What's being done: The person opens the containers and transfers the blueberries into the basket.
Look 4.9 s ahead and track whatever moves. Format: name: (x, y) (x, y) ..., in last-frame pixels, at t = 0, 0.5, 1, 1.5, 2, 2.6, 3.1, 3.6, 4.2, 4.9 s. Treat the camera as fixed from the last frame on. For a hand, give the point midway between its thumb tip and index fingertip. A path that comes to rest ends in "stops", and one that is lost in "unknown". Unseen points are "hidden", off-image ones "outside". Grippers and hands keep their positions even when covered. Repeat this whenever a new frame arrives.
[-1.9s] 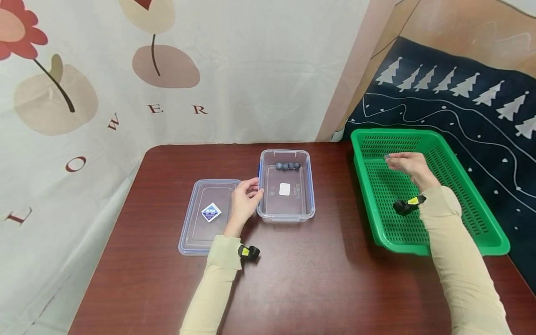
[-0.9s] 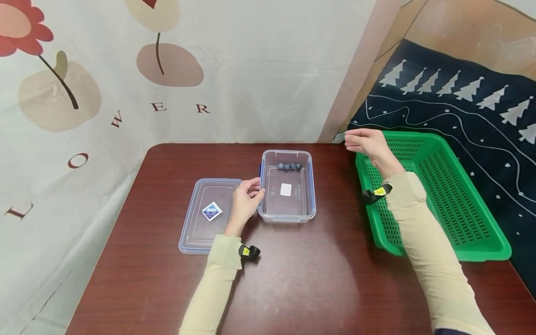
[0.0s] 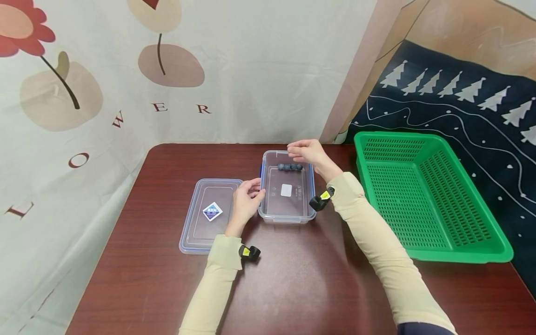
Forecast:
blueberry: (281, 167) (281, 167) (281, 167) (278, 170) (274, 171) (270, 172) (272, 167) (283, 152) (314, 140) (367, 140)
right hand: (282, 148) (274, 157) (271, 162) (269, 166) (264, 169) (262, 173) (263, 167) (277, 154) (308, 141) (361, 141)

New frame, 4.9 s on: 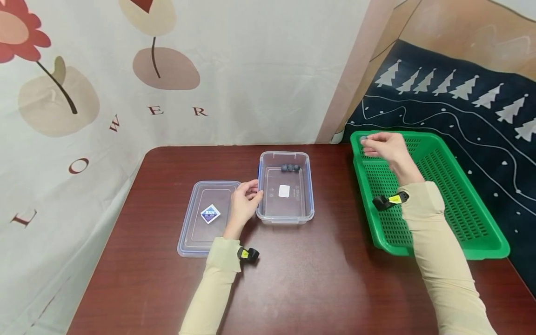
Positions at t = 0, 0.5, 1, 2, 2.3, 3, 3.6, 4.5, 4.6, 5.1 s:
blueberry: (363, 140) (380, 153) (383, 164) (371, 182) stops
blueberry: (284, 168) (284, 168) (284, 168) (284, 168) (284, 168) (284, 168) (284, 168) (276, 167) (275, 167) (272, 170)
right hand: (357, 141) (372, 153) (374, 163) (336, 138) (315, 139) (282, 149) (274, 160) (271, 168) (270, 168) (264, 168)

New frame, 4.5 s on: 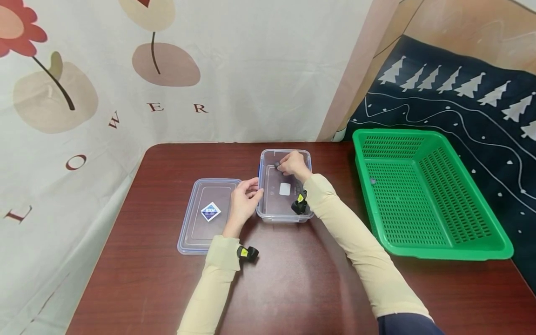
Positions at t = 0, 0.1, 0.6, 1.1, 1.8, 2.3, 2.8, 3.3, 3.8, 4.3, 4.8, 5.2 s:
blueberry: (277, 166) (276, 166) (273, 168) (272, 168) (276, 160) (295, 145) (327, 138) (363, 139) (386, 153) (387, 160) hidden hidden
right hand: (272, 166) (271, 166) (264, 166) (263, 167) (269, 159) (288, 144) (320, 137) (356, 138) (379, 151) (382, 157) (371, 144) (341, 135)

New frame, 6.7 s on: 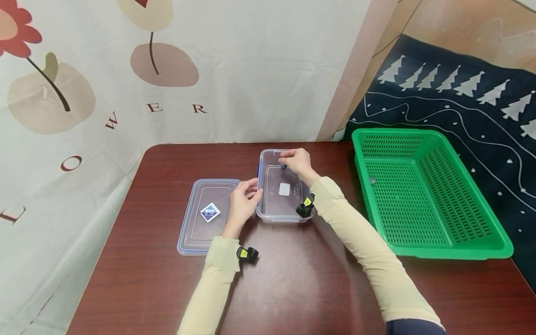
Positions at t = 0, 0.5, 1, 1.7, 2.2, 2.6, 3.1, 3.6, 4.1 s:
blueberry: (283, 166) (283, 166) (279, 168) (273, 170) (280, 150) (303, 137) (349, 130) (381, 141) (384, 155)
right hand: (273, 158) (273, 163) (269, 167) (264, 170) (273, 151) (297, 136) (342, 129) (373, 139) (376, 152)

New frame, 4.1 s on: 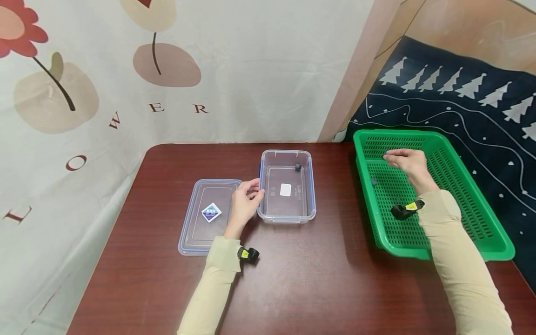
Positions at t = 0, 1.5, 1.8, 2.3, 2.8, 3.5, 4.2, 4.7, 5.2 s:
blueberry: (385, 156) hidden (369, 161) stops
blueberry: (297, 167) (297, 167) (297, 167) (297, 167) hidden hidden (293, 168) (289, 172) (285, 179)
right hand: (378, 153) (322, 139) (302, 147) (287, 158) (282, 162) (284, 161) (282, 166) (281, 172) (279, 178)

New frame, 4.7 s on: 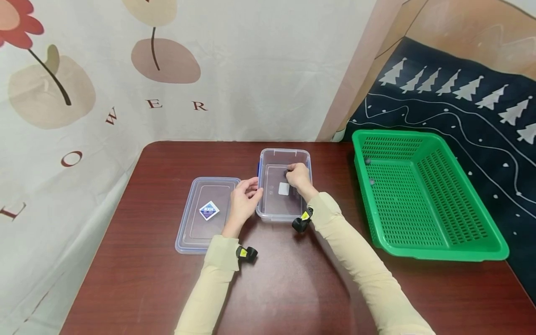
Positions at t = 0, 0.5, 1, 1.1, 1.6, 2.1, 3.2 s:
blueberry: (288, 171) (284, 178) (282, 171) (284, 164) (313, 141) (356, 136) hidden
right hand: (280, 171) (278, 177) (275, 169) (277, 164) (307, 140) (350, 136) unknown

